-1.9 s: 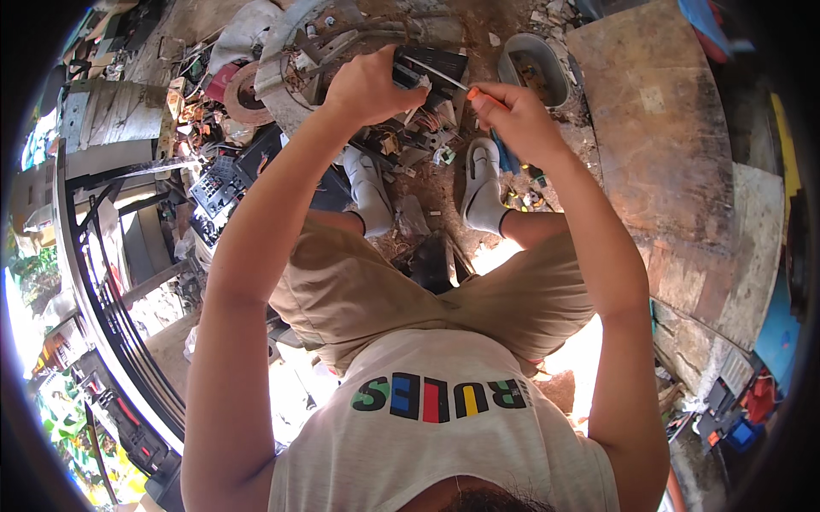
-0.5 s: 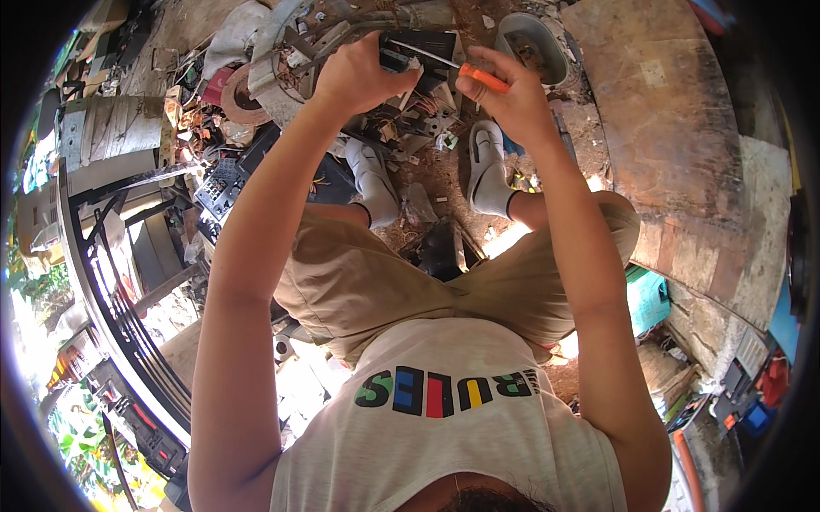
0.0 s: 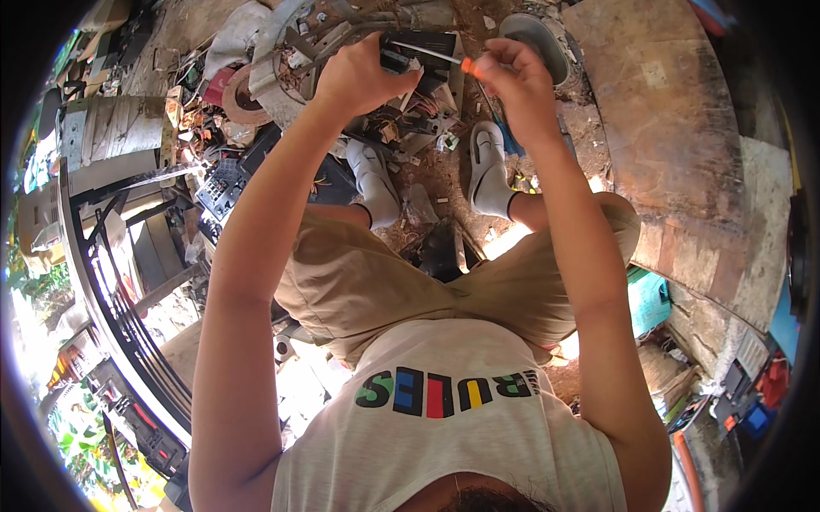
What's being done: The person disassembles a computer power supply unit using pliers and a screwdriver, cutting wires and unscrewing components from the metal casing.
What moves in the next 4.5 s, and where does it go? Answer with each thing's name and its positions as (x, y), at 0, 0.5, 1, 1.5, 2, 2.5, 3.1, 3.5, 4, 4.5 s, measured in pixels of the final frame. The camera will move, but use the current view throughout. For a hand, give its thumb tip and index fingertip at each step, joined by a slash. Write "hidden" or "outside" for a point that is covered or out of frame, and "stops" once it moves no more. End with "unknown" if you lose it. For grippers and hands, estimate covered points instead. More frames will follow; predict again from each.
orange-handled screwdriver: (466, 64) (464, 68) (464, 65) (452, 59) (440, 54) (455, 72) (455, 66) (441, 47) (449, 36) (449, 39)
open black power supply unit: (410, 73) (410, 72) (411, 71) (408, 70) (407, 71) (406, 74) (404, 74) (393, 69) stops
left hand: (415, 75)/(389, 53) (415, 75)/(386, 52) (413, 75)/(385, 43) (413, 76)/(383, 43) (413, 77)/(385, 42) (411, 75)/(383, 43) (414, 74)/(383, 50) (406, 68)/(366, 51) stops
right hand: (480, 59)/(481, 55) (472, 78)/(477, 68) (471, 69)/(472, 58) (458, 72)/(453, 59) (458, 74)/(447, 53) (464, 76)/(450, 77) (512, 47)/(512, 51) (481, 42)/(487, 34) (482, 28)/(480, 44) (482, 31)/(483, 24)

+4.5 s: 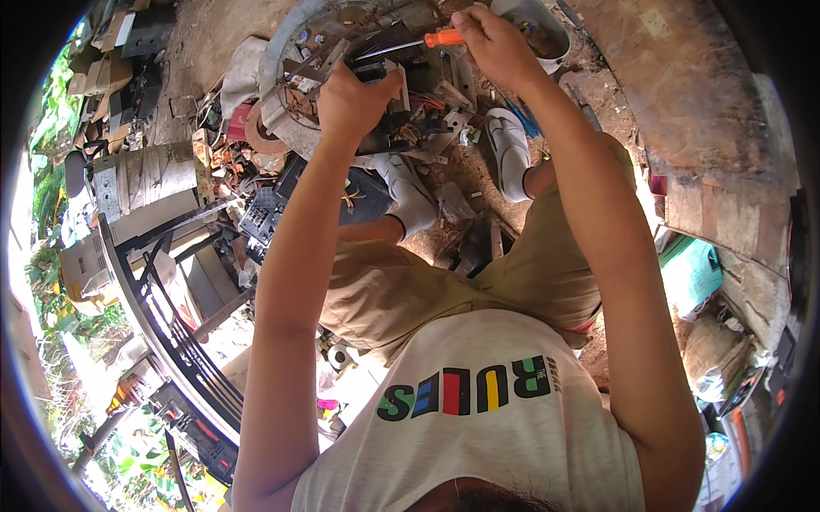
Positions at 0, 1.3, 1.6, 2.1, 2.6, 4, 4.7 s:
orange-handled screwdriver: (429, 40) (428, 41) (429, 42) (430, 41) (430, 40) (433, 52) (433, 61)
right hand: (457, 23)/(457, 15) (447, 25)/(447, 33) (460, 21)/(453, 34) (451, 29)/(451, 24) (455, 25)/(452, 19) (460, 37)/(455, 33) (443, 48)/(439, 75)

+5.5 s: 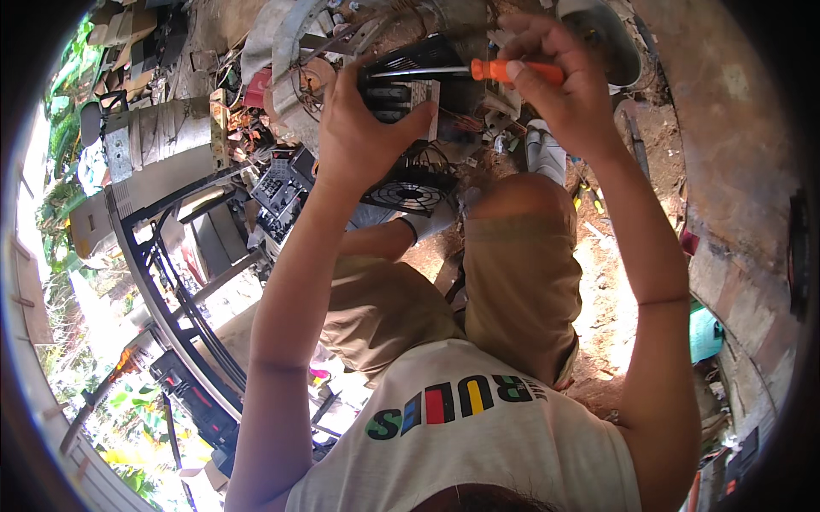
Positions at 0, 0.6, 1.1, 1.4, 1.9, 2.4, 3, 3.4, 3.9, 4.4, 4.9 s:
left hand: (426, 108)/(376, 73) (407, 78)/(392, 58) (409, 79)/(395, 64) (422, 79)/(409, 60) (429, 87)/(355, 46) (418, 79)/(396, 56) (418, 75)/(415, 62) (424, 76)/(399, 52) (421, 83)/(364, 46) (421, 83)/(365, 50) (399, 84)/(346, 52)
right hand: (513, 63)/(506, 36) (510, 72)/(510, 55) (512, 76)/(518, 59) (515, 68)/(507, 63) (504, 84)/(481, 75) (509, 62)/(497, 46) (537, 73)/(523, 84) (526, 75)/(516, 59) (510, 66)/(518, 50) (513, 66)/(512, 33) (510, 67)/(507, 40)

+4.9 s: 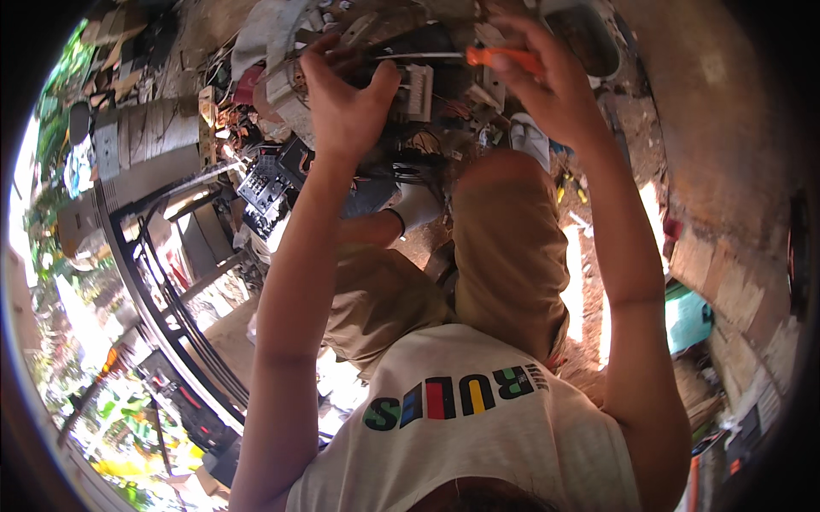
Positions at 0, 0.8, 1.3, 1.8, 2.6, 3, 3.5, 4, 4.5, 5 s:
orange-handled screwdriver: (470, 55) (554, 44) (564, 43) (554, 40) (559, 35) (544, 25) (454, 32) (416, 26) (403, 20) (402, 41)
open black power supply unit: (410, 99) (408, 78) (403, 99) (404, 97) (403, 97) (414, 102) (394, 91) (391, 89) (389, 92) (382, 98)
left hand: (394, 69)/(345, 40) (412, 85)/(403, 62) (411, 88)/(401, 65) (409, 84)/(399, 63) (409, 86)/(398, 56) (403, 73)/(393, 46) (358, 71)/(358, 52) (346, 73)/(349, 53) (347, 76)/(350, 57) (338, 73)/(344, 66)
right hand: (499, 51)/(496, 29) (584, 24)/(566, 29) (583, 32)/(567, 24) (572, 30)/(559, 29) (570, 24)/(570, 4) (571, 8)/(563, 4) (480, 26)/(485, 11) (451, 12)/outside (425, 3)/outside (410, 46)/(423, 44)

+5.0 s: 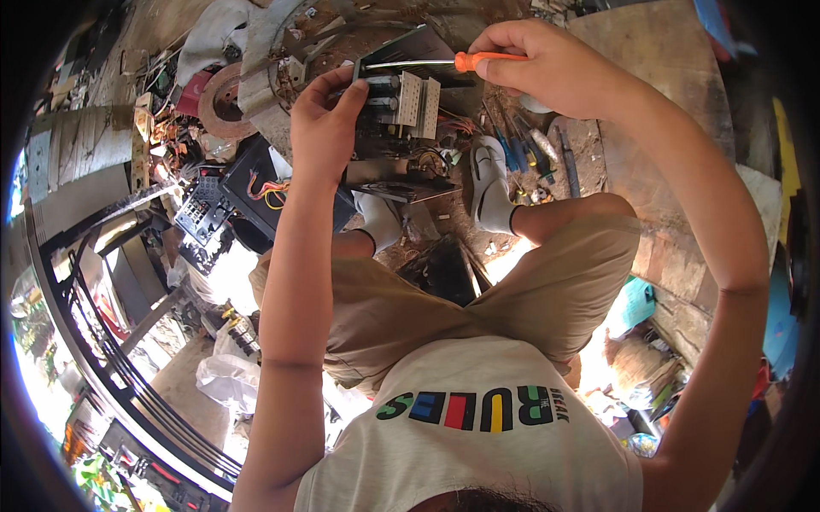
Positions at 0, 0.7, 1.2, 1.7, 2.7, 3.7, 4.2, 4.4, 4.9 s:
orange-handled screwdriver: (460, 61) (406, 59) (404, 64) (394, 75) (322, 92) (306, 155) (298, 162) (294, 179) (296, 174)
open black power supply unit: (401, 114) (396, 116) (398, 118) (399, 119) (389, 128) (375, 168) (366, 182) stops
left hand: (360, 79)/(358, 73) (343, 82)/(354, 83) (345, 86)/(355, 88) (344, 84)/(357, 85) (335, 117)/(339, 113) (334, 142)/(327, 122) (334, 147)/(314, 140) (335, 154)/(325, 146) (334, 153)/(322, 136)
right hand: (477, 69)/(474, 68) (416, 67)/(414, 64) (406, 58)/(405, 53) (394, 63)/(413, 84) (322, 86)/(315, 68) (317, 141)/(292, 150) (301, 165)/(289, 141) (297, 179)/(286, 165) (303, 168)/(280, 161)

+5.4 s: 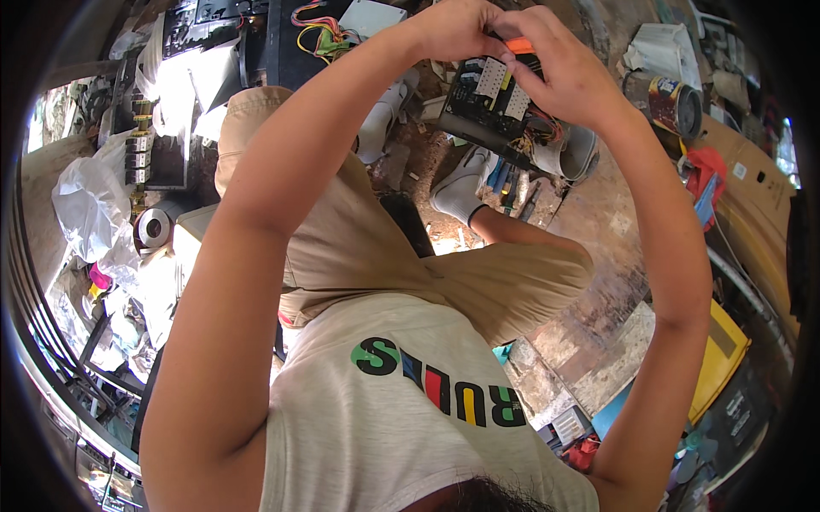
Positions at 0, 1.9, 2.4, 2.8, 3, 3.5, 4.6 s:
orange-handled screwdriver: (511, 46) (515, 40) (510, 50) (526, 62) (592, 78) (615, 165) (615, 171)
open black power supply unit: (492, 97) (492, 100) (493, 99) (501, 92) (532, 90) (555, 135) (548, 130)
left hand: (505, 56)/(509, 37) (505, 53)/(499, 31) (495, 53)/(477, 40) (478, 91)/(458, 81) (508, 98)/(498, 78) (557, 157)/(572, 118) (561, 163)/(578, 125)
right hand: (522, 55)/(513, 28) (528, 49)/(522, 33) (521, 47)/(520, 40) (534, 57)/(541, 57) (600, 79)/(597, 79) (632, 164)/(624, 159) (626, 174)/(621, 163)

